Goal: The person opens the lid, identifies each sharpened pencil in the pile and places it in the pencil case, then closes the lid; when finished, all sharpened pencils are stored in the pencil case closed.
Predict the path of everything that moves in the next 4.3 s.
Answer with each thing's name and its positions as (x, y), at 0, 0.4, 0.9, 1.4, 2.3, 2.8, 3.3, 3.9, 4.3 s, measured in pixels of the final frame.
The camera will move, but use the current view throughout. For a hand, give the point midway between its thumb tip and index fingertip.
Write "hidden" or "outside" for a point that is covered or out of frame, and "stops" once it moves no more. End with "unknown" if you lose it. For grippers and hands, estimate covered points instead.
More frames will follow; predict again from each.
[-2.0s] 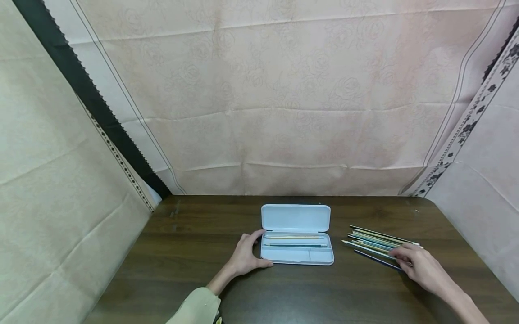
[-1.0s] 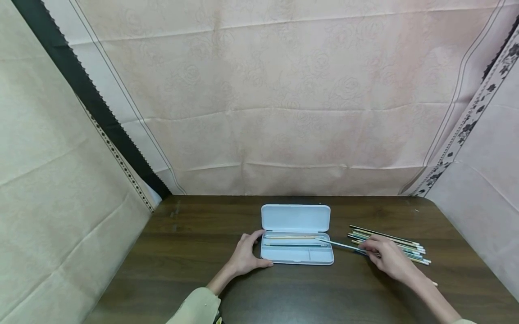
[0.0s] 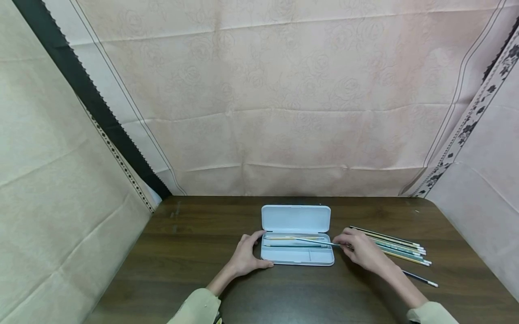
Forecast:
light blue pencil: (323, 242) (308, 241) (299, 242) (296, 241) stops
right hand: (336, 245) (327, 244) (318, 244) (311, 244) (309, 245) (332, 238) (369, 242) (396, 251) (403, 254)

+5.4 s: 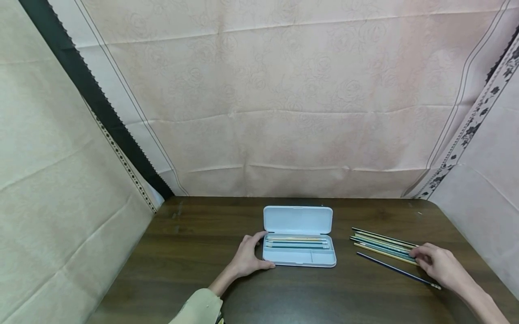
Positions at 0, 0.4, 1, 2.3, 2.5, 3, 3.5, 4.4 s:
teal pencil: (388, 251) (388, 252) (387, 252) (384, 251) (379, 249) (360, 246) (341, 243) (308, 241)
right hand: (411, 259) (411, 260) (409, 262) (397, 256) (392, 254) (372, 249) (353, 246) (329, 244)

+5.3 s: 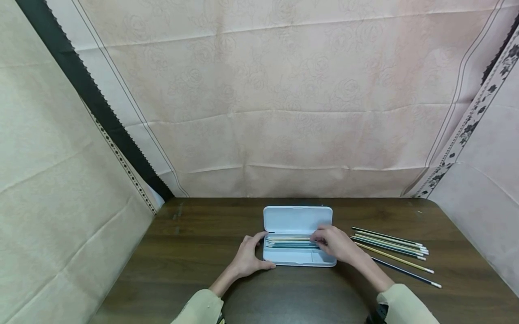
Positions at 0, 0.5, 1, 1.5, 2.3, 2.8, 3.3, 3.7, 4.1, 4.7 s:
right hand: (312, 244) (311, 245) (348, 240) (390, 244) (404, 248) (403, 249) stops

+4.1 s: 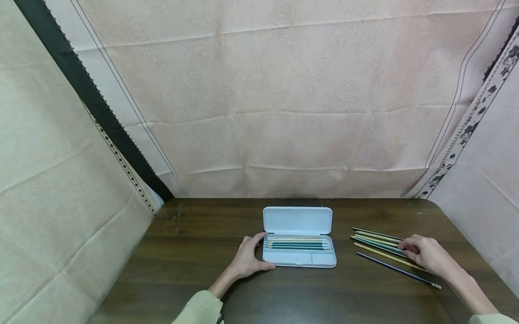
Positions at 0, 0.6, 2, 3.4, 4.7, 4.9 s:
green pencil: (387, 246) (385, 245) (369, 246) (323, 245) (298, 243) (297, 243)
right hand: (400, 252) (400, 251) (383, 251) (340, 248) (313, 248) (312, 248)

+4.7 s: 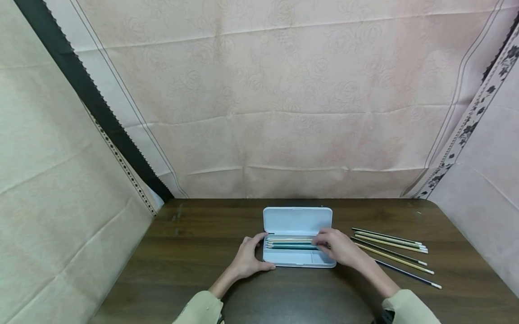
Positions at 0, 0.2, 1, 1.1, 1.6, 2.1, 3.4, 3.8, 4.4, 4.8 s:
right hand: (313, 248) (312, 248) (354, 238) (363, 238) (394, 240) (402, 241) (400, 242) (400, 242) (400, 242) (393, 239)

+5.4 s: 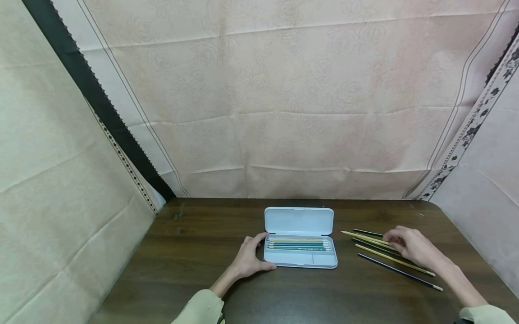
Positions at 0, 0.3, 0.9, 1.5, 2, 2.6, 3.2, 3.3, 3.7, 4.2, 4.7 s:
yellow pencil: (375, 239) (369, 241) (362, 243) (351, 244) (329, 242) (304, 243) (299, 242) stops
right hand: (385, 242) (379, 243) (370, 245) (354, 244) (338, 244) (322, 246) (311, 246) (309, 246) (305, 244) (306, 245) (320, 229)

